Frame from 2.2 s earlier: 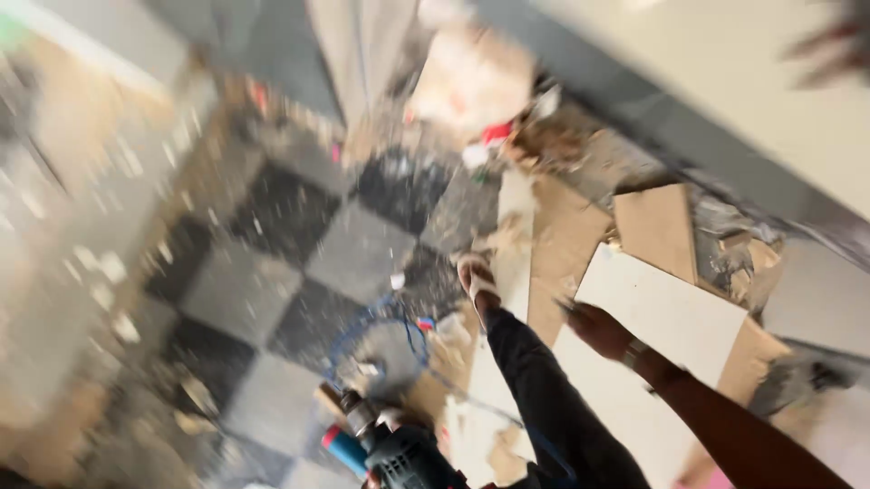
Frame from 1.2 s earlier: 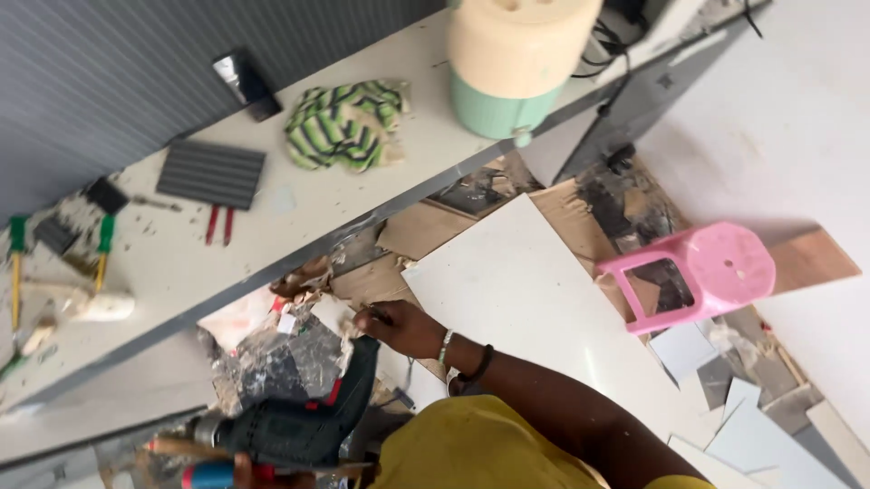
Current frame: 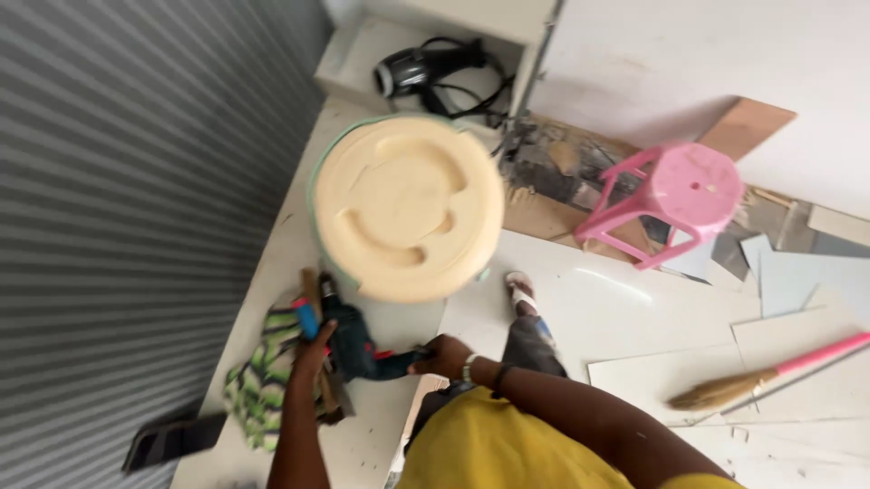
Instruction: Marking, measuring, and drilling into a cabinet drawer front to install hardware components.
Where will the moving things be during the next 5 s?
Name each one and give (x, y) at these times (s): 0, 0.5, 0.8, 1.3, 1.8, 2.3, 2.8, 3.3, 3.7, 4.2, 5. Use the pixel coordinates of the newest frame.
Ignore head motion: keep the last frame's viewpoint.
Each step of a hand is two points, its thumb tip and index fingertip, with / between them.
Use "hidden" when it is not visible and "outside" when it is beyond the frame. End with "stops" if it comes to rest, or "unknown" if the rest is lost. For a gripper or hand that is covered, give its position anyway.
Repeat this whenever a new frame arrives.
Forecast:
dark teal electric drill: (351, 342) (370, 341) (365, 340) (361, 302) (367, 285) (376, 293) (376, 293) hidden hidden hidden hidden
wooden-handled hammer: (322, 360) (279, 310) (235, 383) (287, 343) (327, 312) (341, 347) (341, 347) hidden hidden hidden hidden
chisel with blue and red handle: (309, 323) (288, 336) (260, 399) (313, 356) (345, 336) (355, 348) (355, 348) hidden hidden hidden hidden
small clear plastic bag: hidden hidden hidden hidden hidden hidden hidden (511, 14) outside outside outside
left hand: (332, 325)/(326, 337) (306, 335)/(285, 339) (276, 379)/(276, 387) (330, 360)/(318, 364) (363, 339)/(342, 345) (378, 357)/(342, 359) (501, 345)/(500, 342) (611, 193)/(585, 194) (636, 85)/(599, 88) (582, 20)/outside outside
right hand: (411, 373)/(430, 366) (415, 356)/(416, 343) (406, 327)/(402, 319) (385, 296)/(382, 283) (417, 285)/(411, 263) (473, 291)/(467, 278) (583, 205)/(584, 208) (531, 62)/(533, 45) (529, 3)/outside outside outside

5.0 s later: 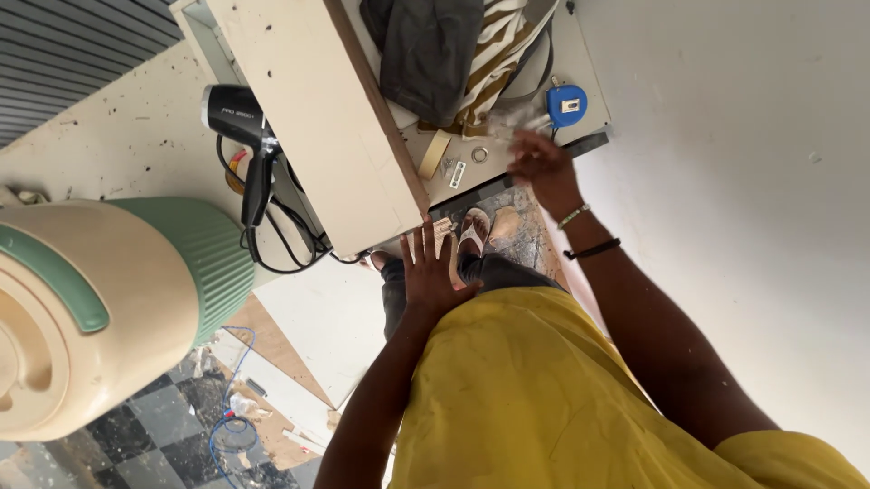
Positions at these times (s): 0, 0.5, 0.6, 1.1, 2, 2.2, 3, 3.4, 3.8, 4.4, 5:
metal drawer lock: (538, 122) (552, 123) (545, 129) (518, 214) (524, 224) (533, 218) (525, 215) (521, 217) (521, 224) (515, 216) (512, 220)
small clear plastic bag: (508, 125) (526, 119) (520, 127) (485, 211) (448, 268) (448, 271) (463, 263) hidden hidden hidden hidden
gray cabinet drawer: (496, 186) (504, 200) (501, 203) (505, 218) stops
left hand: (480, 284)/(445, 232) (473, 265)/(455, 233) (476, 254)/(461, 225) (475, 220)/(471, 230) (442, 273)/(436, 276) (442, 275)/(437, 278) (469, 276)/(452, 271) (506, 243)/(495, 211) (519, 222)/(516, 209) (502, 230)/(499, 206) (499, 241)/(499, 211)
right hand: (529, 154)/(517, 137) (552, 133)/(553, 107) (542, 141)/(544, 117) (515, 219)/(513, 200) (524, 229)/(518, 212) (542, 216)/(533, 202) (537, 216)/(526, 203) (526, 221)/(524, 203) (523, 219)/(523, 205) (522, 219)/(516, 205) (516, 221)/(504, 208)

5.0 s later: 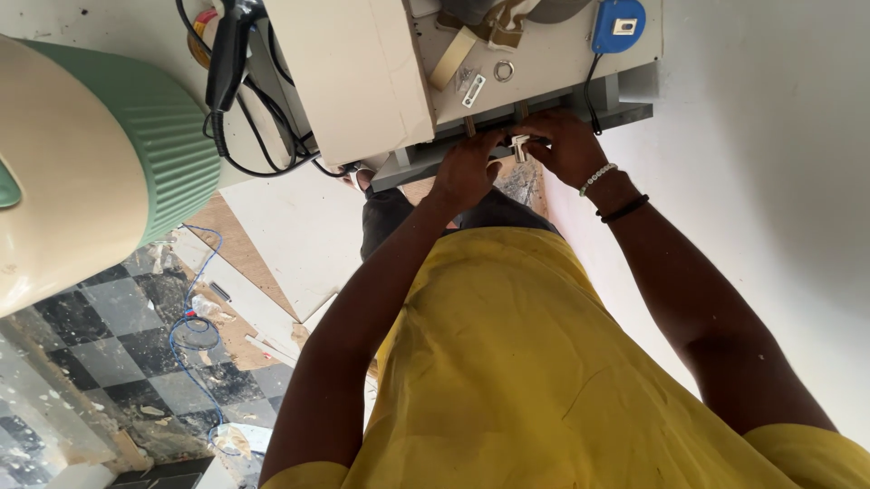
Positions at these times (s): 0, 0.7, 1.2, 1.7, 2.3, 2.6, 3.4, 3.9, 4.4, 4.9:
metal drawer lock: (519, 145) (578, 107) hidden hidden hidden hidden hidden hidden hidden hidden
left hand: (499, 168)/(502, 133) (433, 252)/(429, 234) (401, 282)/(393, 268) (308, 383)/(319, 376) (229, 477)/(237, 459) (217, 450)/(225, 439) outside/(12, 337) outside/(10, 367) outside outside
right hand: (524, 147)/(512, 130) (586, 113)/(594, 100) (587, 139)/(609, 99) (411, 279)/(420, 275) (241, 470)/(252, 456) (226, 462)/(236, 443) outside/(4, 327) outside outside/(20, 380) (0, 254)/outside

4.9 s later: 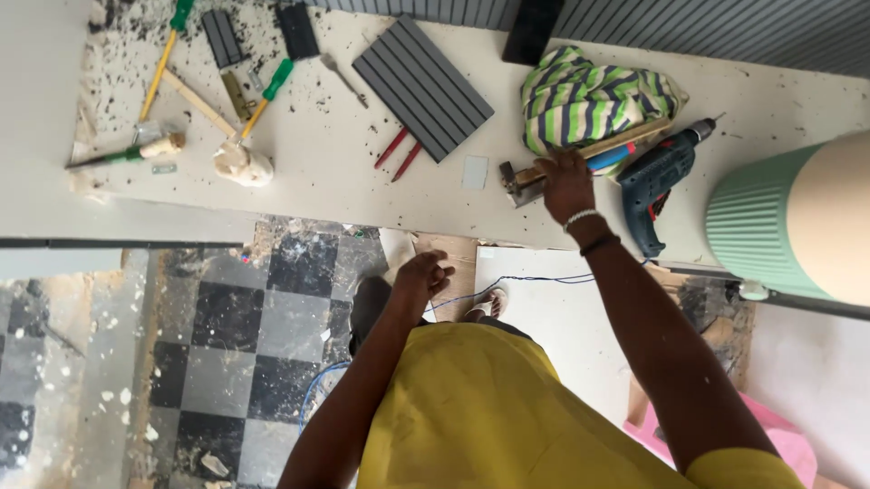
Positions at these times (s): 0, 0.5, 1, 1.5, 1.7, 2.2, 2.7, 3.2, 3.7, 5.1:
wooden-handled hammer: (587, 153) (628, 158) (545, 246) (439, 179) (439, 179) (439, 179) (439, 179) (439, 179) hidden hidden
metal spade drill bit: (344, 79) (344, 79) (344, 79) (344, 79) (391, 85) (425, 132) (469, 252) outside outside outside
left hand: (431, 255)/(443, 258) (389, 270)/(399, 268) (359, 238)/(364, 242) (364, 257)/(368, 261) (342, 265)/(347, 268) (400, 183)/(404, 178) (475, 242)/(476, 244) outside outside outside
right hand: (548, 179)/(539, 161) (593, 173)/(590, 169) (506, 236)/(509, 218) (406, 150)/(414, 136) (408, 116)/(416, 107) (437, 159)/(433, 174) (453, 286)/(449, 276) outside outside outside

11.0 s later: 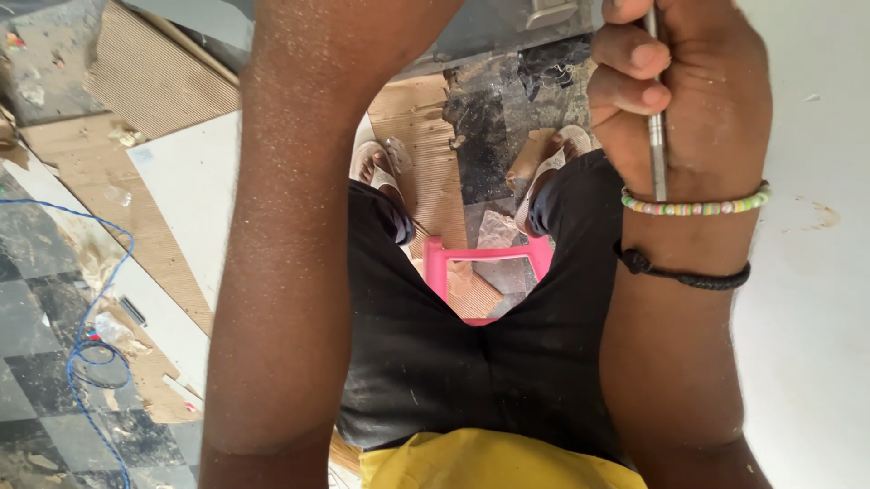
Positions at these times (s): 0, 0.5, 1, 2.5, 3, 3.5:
metal spade drill bit: (657, 122) (633, 139) (632, 120) outside hidden hidden
right hand: outside/(667, 16) outside/(650, 1) outside outside/(545, 3) outside outside/(527, 9)

